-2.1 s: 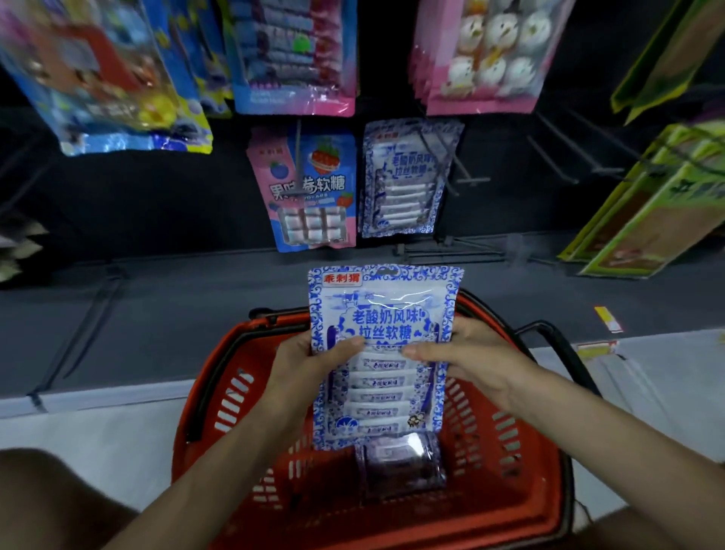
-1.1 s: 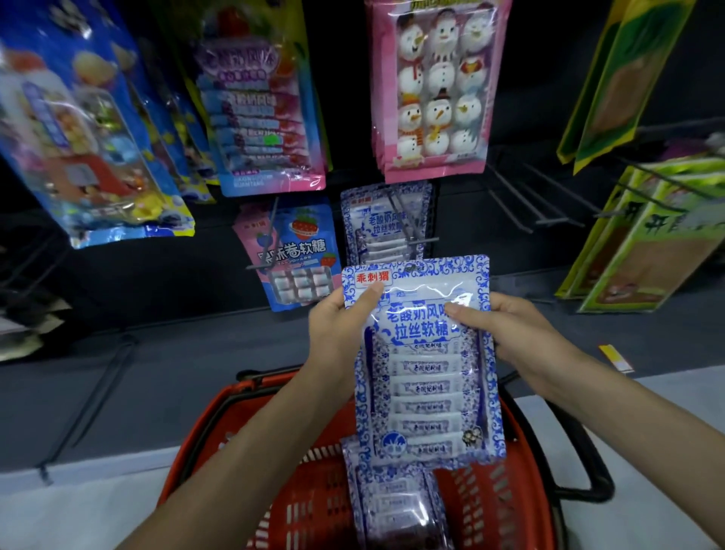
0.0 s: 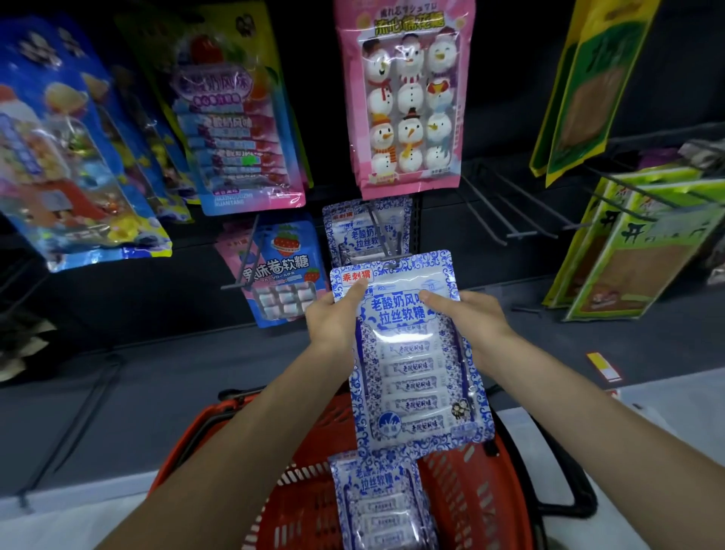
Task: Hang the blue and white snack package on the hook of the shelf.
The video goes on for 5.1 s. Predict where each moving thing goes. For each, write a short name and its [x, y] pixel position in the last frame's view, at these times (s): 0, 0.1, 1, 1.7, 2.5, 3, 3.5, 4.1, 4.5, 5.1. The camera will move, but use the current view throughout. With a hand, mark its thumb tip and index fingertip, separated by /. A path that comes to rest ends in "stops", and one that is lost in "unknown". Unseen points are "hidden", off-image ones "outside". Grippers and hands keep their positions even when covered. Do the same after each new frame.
blue and white snack package: [410, 354] [408, 350] [400, 320] [391, 286] [382, 270] [375, 262] [375, 263] [378, 263] [377, 258] [373, 258]
left hand: [365, 267]/[329, 284] [377, 279]/[347, 292] [393, 282]/[355, 293] [363, 254]/[331, 261] [364, 264]/[334, 267] [338, 236]/[317, 225] [332, 223]/[331, 234] [331, 226]/[330, 240] [332, 222]/[328, 235] [325, 223]/[322, 223]
right hand: [417, 297]/[421, 301] [417, 294]/[422, 300] [406, 305]/[415, 301] [396, 274]/[418, 284] [398, 285]/[405, 285] [404, 236]/[413, 231] [408, 216]/[413, 214] [410, 217]/[416, 214] [411, 212]/[417, 210] [417, 216]/[418, 213]

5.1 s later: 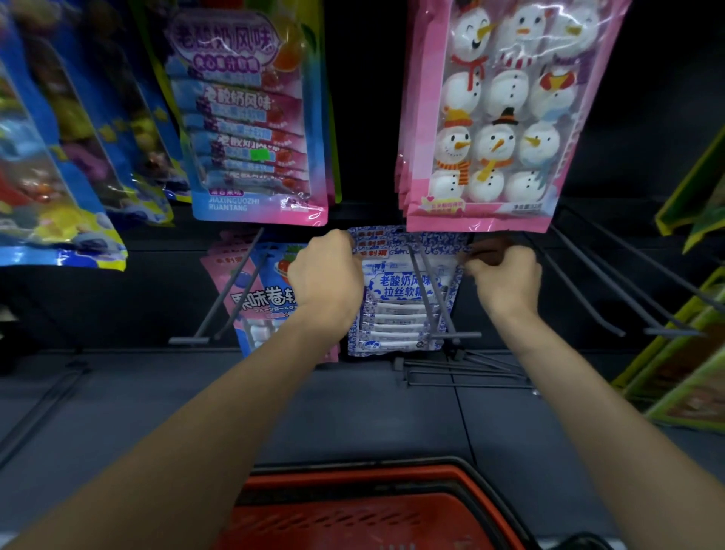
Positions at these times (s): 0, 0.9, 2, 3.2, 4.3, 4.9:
blue and white snack package: hidden hidden outside outside [352, 544] [422, 498]
left hand: [348, 252]/[344, 251] [356, 270]/[348, 246] outside outside [258, 523]/[273, 504] [396, 410]/[386, 403]
right hand: [469, 260]/[471, 255] [464, 289]/[479, 279] outside outside [362, 506]/[381, 455] [495, 435]/[484, 409]

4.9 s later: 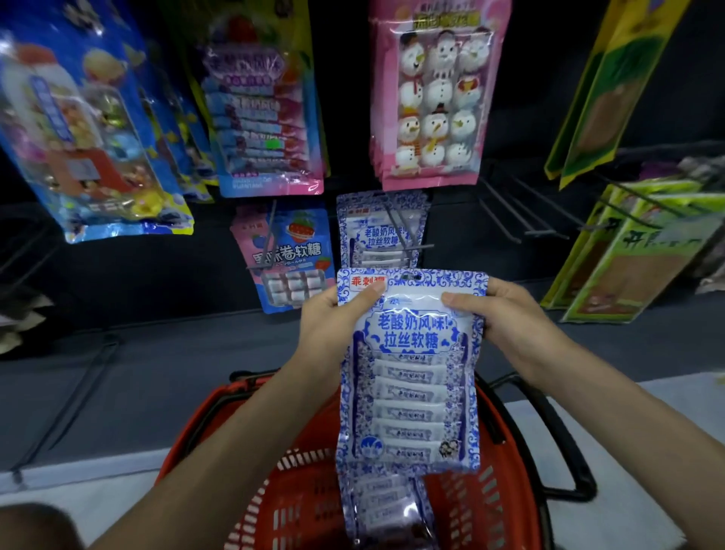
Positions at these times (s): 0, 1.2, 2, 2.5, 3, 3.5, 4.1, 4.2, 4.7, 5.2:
blue and white snack package: [410, 370] [398, 331] [388, 295] [396, 282] [389, 265] [383, 255] stops
left hand: [389, 286]/[382, 292] [389, 242]/[359, 248] [370, 209]/[336, 213] [372, 200]/[335, 208] [371, 209]/[341, 230] [354, 206]/[342, 205] [341, 212]/[354, 226] [342, 213]/[354, 223] [344, 208]/[355, 224] [349, 213]/[338, 201]
right hand: [444, 298]/[439, 288] [431, 263]/[435, 265] [410, 226]/[426, 232] [408, 206]/[421, 213] [411, 212]/[432, 215] [433, 197]/[435, 201] [439, 210]/[432, 201] [438, 208]/[432, 203] [436, 209]/[432, 207] [438, 198]/[435, 205]

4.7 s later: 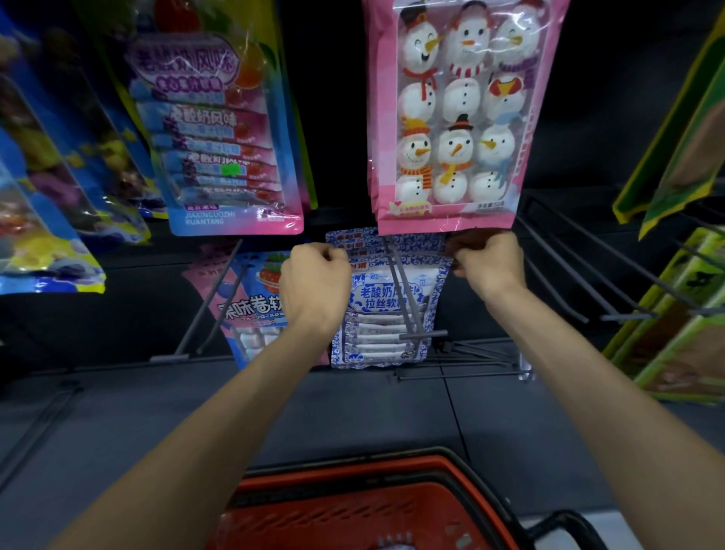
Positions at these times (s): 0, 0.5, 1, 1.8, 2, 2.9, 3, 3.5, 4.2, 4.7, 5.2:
blue and white snack package: outside outside outside outside outside outside outside outside outside [332, 494] [340, 483]
left hand: [328, 253]/[342, 276] [334, 261]/[322, 243] [327, 266]/[330, 268] [329, 281]/[317, 256] [336, 316]/[325, 284] outside outside outside outside outside/[135, 544] outside
right hand: [455, 254]/[448, 251] [456, 241]/[453, 249] [453, 253]/[453, 251] [449, 271]/[459, 256] [435, 311]/[444, 294] outside outside outside outside outside/[310, 543] outside/[299, 542]

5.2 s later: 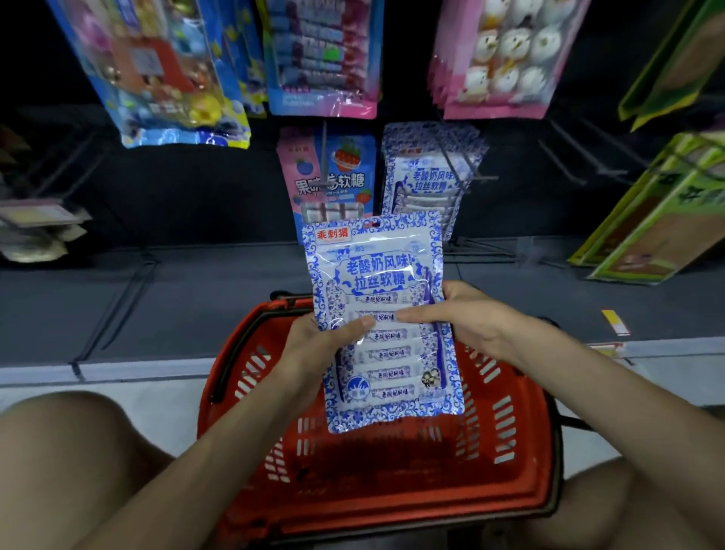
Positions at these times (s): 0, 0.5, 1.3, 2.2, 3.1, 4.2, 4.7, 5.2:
blue and white snack package: [383, 321] [445, 319] [454, 283] [461, 281] [448, 237] [429, 216] [436, 200] [439, 203]
left hand: [373, 326]/[367, 314] [436, 329]/[428, 312] [471, 188]/[427, 201] [450, 185]/[406, 192] [446, 241]/[429, 240] [422, 233]/[395, 234] [402, 163]/[396, 150] [379, 150]/[388, 145]
right hand: [398, 321]/[393, 304] [496, 229]/[489, 229] [487, 221]/[485, 219] [476, 256]/[462, 264] [459, 206]/[461, 227] [432, 246]/[452, 237] [469, 176]/[479, 169] [499, 130]/[485, 158]

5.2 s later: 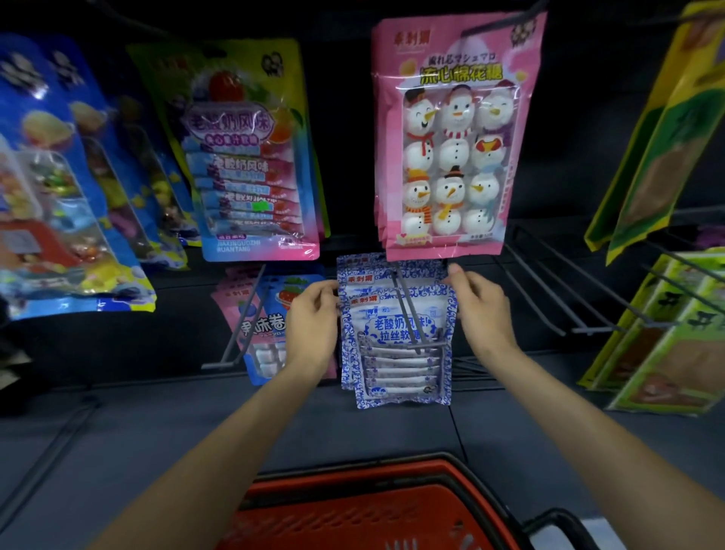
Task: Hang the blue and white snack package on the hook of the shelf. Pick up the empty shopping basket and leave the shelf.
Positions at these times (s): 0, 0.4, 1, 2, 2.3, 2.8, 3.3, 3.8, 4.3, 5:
left hand: [324, 291]/[337, 283] [338, 279]/[341, 274] [338, 286]/[342, 287] [348, 305]/[351, 302] [344, 304]/[346, 296] [344, 321]/[334, 292] [304, 440]/[301, 375] outside outside outside
right hand: [454, 267]/[446, 293] [440, 280]/[447, 275] [441, 281]/[448, 280] [448, 294]/[445, 291] [450, 292]/[447, 288] [448, 304]/[454, 275] [418, 427]/[432, 360] outside/[449, 510] outside outside

